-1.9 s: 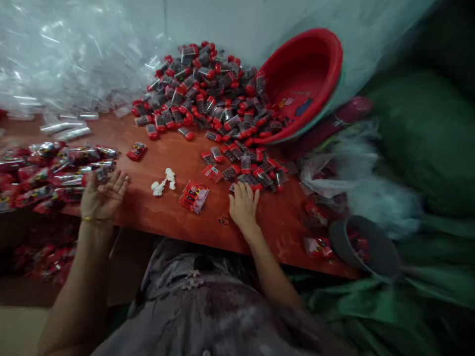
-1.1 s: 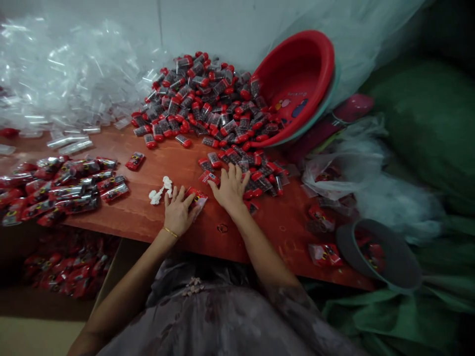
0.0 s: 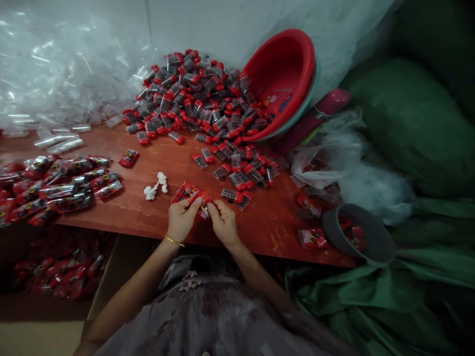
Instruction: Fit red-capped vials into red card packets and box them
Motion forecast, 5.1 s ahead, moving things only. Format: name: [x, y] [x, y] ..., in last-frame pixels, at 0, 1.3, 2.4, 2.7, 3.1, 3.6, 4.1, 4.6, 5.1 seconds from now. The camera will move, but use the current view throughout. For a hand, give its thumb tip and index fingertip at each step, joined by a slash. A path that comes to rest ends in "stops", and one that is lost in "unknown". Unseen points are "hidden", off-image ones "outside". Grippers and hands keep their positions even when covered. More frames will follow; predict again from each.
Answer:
red card packet with clear blister: [202, 203] [194, 200] [204, 205] [204, 205] [202, 203] [197, 204] [194, 196] [212, 192] [213, 195]
red-capped clear vial: [231, 196] [228, 204] [218, 218] [217, 214] [210, 210] [202, 207] [201, 207] [214, 206] [216, 211]
left hand: [202, 198]/[204, 197] [197, 197]/[196, 204] [213, 208]/[210, 206] [213, 207]/[209, 210] [210, 205]/[208, 208] [194, 201]/[200, 207] [203, 198]/[208, 202] [215, 202]/[216, 214] [216, 200]/[216, 214]
right hand: [209, 204]/[206, 211] [223, 207]/[232, 208] [225, 218]/[224, 217] [220, 215]/[220, 214] [214, 215]/[211, 212] [208, 213]/[206, 212] [203, 218]/[204, 217] [213, 217]/[211, 222] [218, 218]/[216, 226]

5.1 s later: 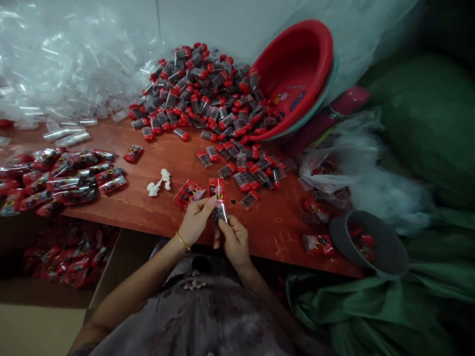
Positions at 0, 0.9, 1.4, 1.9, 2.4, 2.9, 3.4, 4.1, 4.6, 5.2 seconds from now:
red card packet with clear blister: [217, 195] [215, 196] [224, 207] [224, 214] [224, 211] [220, 216] [221, 216] [232, 206] [213, 199] [214, 206]
red-capped clear vial: [219, 211] [219, 209] [224, 211] [224, 216] [223, 214] [220, 218] [221, 218] [229, 216] [212, 213] [214, 218]
left hand: [219, 200]/[219, 214] [221, 209]/[223, 219] [222, 215]/[225, 207] [221, 222]/[223, 210] [213, 217]/[216, 213] [221, 224]/[222, 215] [217, 222]/[219, 212] [215, 213]/[220, 206] [215, 205]/[214, 202] [219, 209]/[217, 215]
right hand: [221, 218]/[218, 226] [221, 216]/[216, 222] [226, 216]/[223, 207] [227, 220]/[223, 219] [229, 217]/[224, 219] [225, 220]/[220, 221] [214, 224]/[216, 215] [231, 212]/[221, 218] [227, 212]/[221, 210] [225, 213]/[221, 213]

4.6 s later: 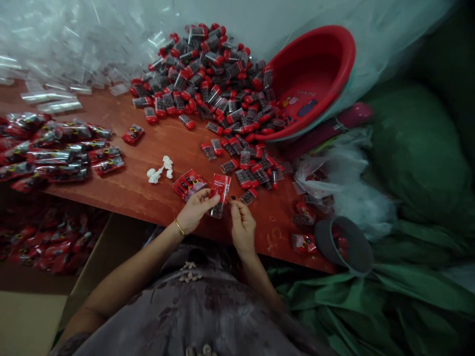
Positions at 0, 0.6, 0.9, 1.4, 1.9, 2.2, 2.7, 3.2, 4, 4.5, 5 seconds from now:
red card packet with clear blister: [220, 192] [219, 198] [219, 199] [217, 202] [216, 201] [215, 199] [215, 197] [219, 192] [230, 205] stops
red-capped clear vial: [217, 206] [218, 211] [218, 209] [217, 208] [215, 208] [215, 205] [213, 205] [215, 202] [228, 207] stops
left hand: [224, 198]/[220, 195] [226, 203]/[220, 208] [222, 211]/[220, 208] [219, 219]/[221, 210] [220, 219]/[220, 198] [216, 216]/[215, 191] [214, 212]/[215, 196] [218, 205]/[216, 207] [225, 209]/[233, 203] [221, 209]/[226, 203] [221, 210]/[224, 204]
right hand: [231, 206]/[224, 204] [228, 207]/[224, 207] [227, 210]/[224, 208] [224, 209]/[221, 208] [223, 208]/[220, 208] [221, 206]/[222, 210] [219, 206]/[219, 211] [222, 197]/[219, 209] [227, 209]/[225, 205] stops

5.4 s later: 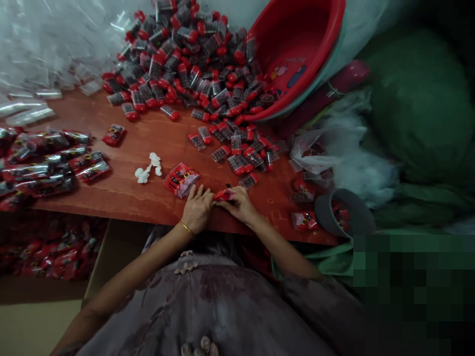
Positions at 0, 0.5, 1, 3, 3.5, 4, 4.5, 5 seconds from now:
red card packet with clear blister: [223, 196] [224, 195] [224, 187] hidden [216, 181] [216, 181] [216, 181] [220, 182]
red-capped clear vial: [222, 198] [223, 198] [220, 198] [200, 200] [197, 196] [202, 200] [221, 217] [234, 195]
left hand: [214, 200]/[214, 194] [213, 201]/[215, 195] [218, 209]/[219, 207] [208, 201]/[208, 198] [204, 195]/[206, 197] [201, 189]/[204, 203] [217, 204]/[220, 220] [211, 181]/[212, 181]
right hand: [217, 202]/[220, 200] [213, 201]/[217, 198] [231, 187]/[227, 190] unknown

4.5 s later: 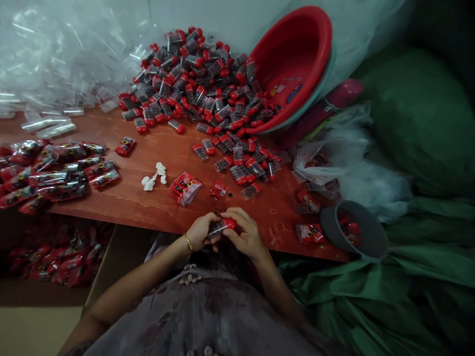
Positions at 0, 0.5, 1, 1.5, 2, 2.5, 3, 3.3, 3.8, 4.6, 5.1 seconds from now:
red card packet with clear blister: [218, 191] [222, 191] [223, 206] [209, 202] [206, 193] [210, 200] [209, 198] [206, 201] [207, 202] [100, 179] [109, 185]
red-capped clear vial: [222, 226] [236, 205] [238, 204] [241, 204] [239, 203] [233, 206] [228, 210] [220, 210] [211, 205] [96, 180] [108, 186]
red-capped clear vial: [250, 191] [250, 191] [250, 191] [250, 191] [250, 191] [250, 191] [250, 191] [250, 191] [250, 191] [247, 190] [224, 190]
left hand: [219, 213]/[222, 229] [214, 191]/[215, 191] [209, 203]/[214, 197] [212, 206]/[206, 209] [207, 192]/[200, 202] [207, 196]/[199, 205] [205, 196]/[197, 203] [205, 196]/[200, 200] [211, 199]/[209, 199] [96, 178]/[110, 177] [157, 184]/[152, 181]
right hand: [224, 228]/[223, 215] [246, 200]/[246, 203] [228, 203]/[223, 209] [213, 206]/[205, 209] [239, 205]/[244, 201] [238, 209]/[241, 206] [226, 212]/[230, 208] [220, 210]/[223, 208] [217, 209]/[216, 199] [240, 191]/[249, 183] [220, 197]/[227, 183]

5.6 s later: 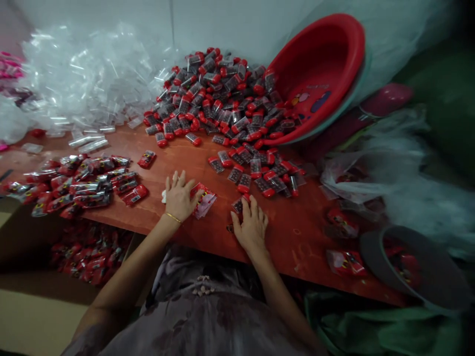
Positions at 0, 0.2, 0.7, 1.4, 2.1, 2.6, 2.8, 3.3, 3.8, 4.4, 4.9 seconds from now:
red card packet with clear blister: [203, 200] [205, 199] [213, 203] [211, 204] [210, 207] [213, 213] [212, 211] [212, 209] [190, 204] [190, 203] [177, 209]
red-capped clear vial: [239, 205] [240, 205] [246, 205] [245, 206] [249, 217] [236, 226] [233, 224] [225, 215] [208, 213] [205, 213] [184, 217]
left hand: [200, 191]/[194, 181] [206, 196]/[206, 195] [211, 205]/[213, 197] [215, 202]/[208, 205] [213, 200]/[213, 207] [217, 209]/[216, 210] [223, 213]/[219, 210] [220, 208]/[216, 212] [196, 198]/[205, 203] [205, 207]/[209, 210] [190, 221]/[196, 227]
right hand: [235, 212]/[242, 198] [234, 212]/[241, 198] [224, 212]/[222, 203] [236, 202]/[240, 201] [246, 221]/[248, 211] [232, 231]/[231, 226] [229, 227]/[226, 225] [225, 221]/[223, 216] [206, 218]/[211, 215] [201, 215]/[206, 212] [183, 231]/[179, 212]

